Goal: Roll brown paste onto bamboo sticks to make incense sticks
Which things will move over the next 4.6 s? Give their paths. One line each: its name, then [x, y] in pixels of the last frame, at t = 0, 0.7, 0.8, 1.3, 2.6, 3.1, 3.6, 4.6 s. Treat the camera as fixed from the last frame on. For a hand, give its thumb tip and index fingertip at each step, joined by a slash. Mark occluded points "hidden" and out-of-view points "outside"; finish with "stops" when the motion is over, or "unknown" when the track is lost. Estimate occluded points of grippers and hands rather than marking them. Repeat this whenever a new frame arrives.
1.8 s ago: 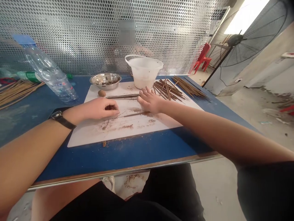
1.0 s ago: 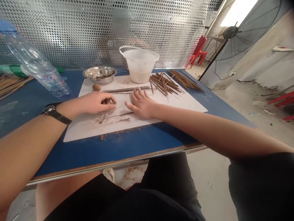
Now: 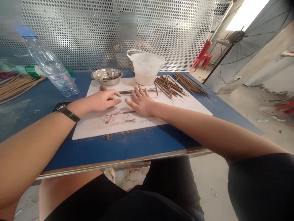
paste-coated bamboo incense stick: [133, 112] [132, 110] [130, 113] [129, 113] [134, 120] [131, 116] [127, 112] [127, 113]
left hand: [123, 102]/[121, 97] [119, 95]/[116, 96] [118, 96]/[114, 98] [117, 94]/[112, 98] [112, 87]/[105, 95] [110, 84]/[105, 94] [106, 78]/[106, 91] [118, 99]/[109, 103]
right hand: [122, 101]/[131, 91] [119, 99]/[127, 88] [121, 105]/[128, 93] [117, 103]/[125, 92] [103, 124]/[118, 107] [100, 115]/[113, 101] [96, 104]/[110, 94] [141, 97]/[145, 99]

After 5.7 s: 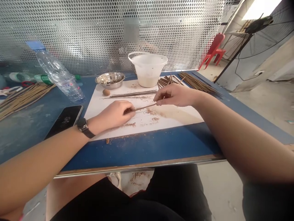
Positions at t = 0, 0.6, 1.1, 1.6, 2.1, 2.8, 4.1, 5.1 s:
paste-coated bamboo incense stick: [140, 108] [138, 106] [132, 108] [129, 113] [129, 113] [133, 114] [134, 116] [142, 115]
left hand: [136, 113]/[133, 115] [135, 109]/[131, 112] [132, 111]/[131, 111] [128, 104]/[129, 103] [98, 119]/[98, 119] [108, 119]/[108, 119] [120, 120]/[116, 121] [117, 113]/[110, 114]
right hand: [155, 105]/[155, 104] [153, 104]/[155, 106] [155, 91]/[158, 98] [122, 76]/[116, 76] [133, 89]/[128, 92] [137, 102]/[133, 105] [132, 105]/[130, 107] [118, 111]/[128, 98]

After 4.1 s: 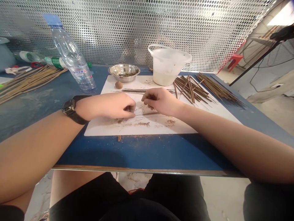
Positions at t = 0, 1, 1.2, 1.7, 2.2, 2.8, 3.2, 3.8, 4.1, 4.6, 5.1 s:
paste-coated bamboo incense stick: [147, 114] [155, 114] [156, 119] [152, 116] [149, 112] [145, 114] [148, 119] [145, 117] [145, 120] [144, 123] [141, 117]
left hand: [132, 116]/[127, 117] [129, 108]/[120, 108] [126, 107]/[119, 106] [127, 106]/[119, 105] [128, 104]/[117, 104] [127, 104]/[121, 104] stops
right hand: [146, 102]/[144, 103] [131, 107]/[140, 94] [132, 118]/[142, 101] [126, 112]/[136, 96] [119, 102]/[131, 91] [114, 102]/[123, 91] [138, 120]/[145, 101] [130, 113]/[138, 97] [130, 121]/[138, 102] [125, 131]/[134, 106] [118, 116]/[127, 97]

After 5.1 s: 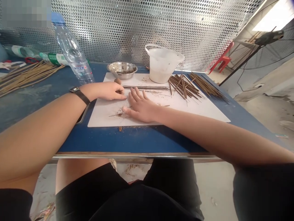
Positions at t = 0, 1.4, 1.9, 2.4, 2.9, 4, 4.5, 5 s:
paste-coated bamboo incense stick: [140, 111] [137, 115] [135, 111] [133, 111] [133, 107] [139, 116] [136, 113] [133, 117]
left hand: [127, 100]/[119, 100] [128, 91]/[120, 96] [126, 84]/[122, 91] [127, 82]/[121, 90] [152, 103]/[145, 93] [115, 117]/[113, 122] [153, 106]/[147, 96] [153, 120]/[144, 103]
right hand: [119, 110]/[126, 93] [106, 116]/[120, 100] [101, 106]/[116, 91] [100, 101]/[112, 92] [157, 96]/[161, 101] [154, 96]/[155, 101] stops

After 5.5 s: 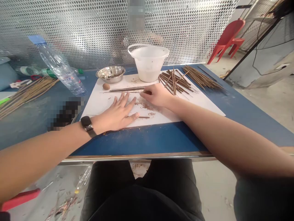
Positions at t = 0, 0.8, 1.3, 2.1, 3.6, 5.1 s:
paste-coated bamboo incense stick: [119, 117] [122, 114] [125, 104] [122, 108] [124, 112] [130, 107]
left hand: [140, 113]/[134, 98] [150, 122]/[142, 105] [155, 98]/[143, 87] [154, 100]/[145, 90] [159, 113]/[150, 97] [129, 95]/[127, 89]
right hand: [141, 94]/[148, 99] [143, 91]/[148, 97] [145, 87]/[150, 94] [148, 82]/[155, 89] [148, 81]/[154, 90] [131, 93]/[133, 93]

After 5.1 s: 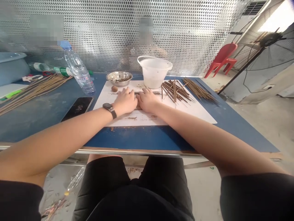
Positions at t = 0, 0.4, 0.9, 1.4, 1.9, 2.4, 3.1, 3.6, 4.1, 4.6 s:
paste-coated bamboo incense stick: [134, 109] [133, 119] [135, 111] [135, 112] [135, 117] [136, 109] [135, 111] [133, 116] [133, 112] [132, 109]
left hand: [135, 98]/[133, 93] [138, 115]/[134, 104] [140, 104]/[135, 94] [139, 105]/[134, 95] [144, 120]/[138, 105] [143, 103]/[136, 93] [140, 113]/[139, 101] [142, 141]/[142, 121] [140, 125]/[136, 109] [137, 119]/[133, 104]
right hand: [137, 97]/[138, 97] [135, 111]/[144, 103] [138, 101]/[143, 94] [137, 102]/[145, 96] [137, 119]/[146, 107] [139, 102]/[146, 95] [134, 112]/[144, 102] [132, 143]/[140, 120] [132, 123]/[142, 109] [130, 113]/[140, 104]

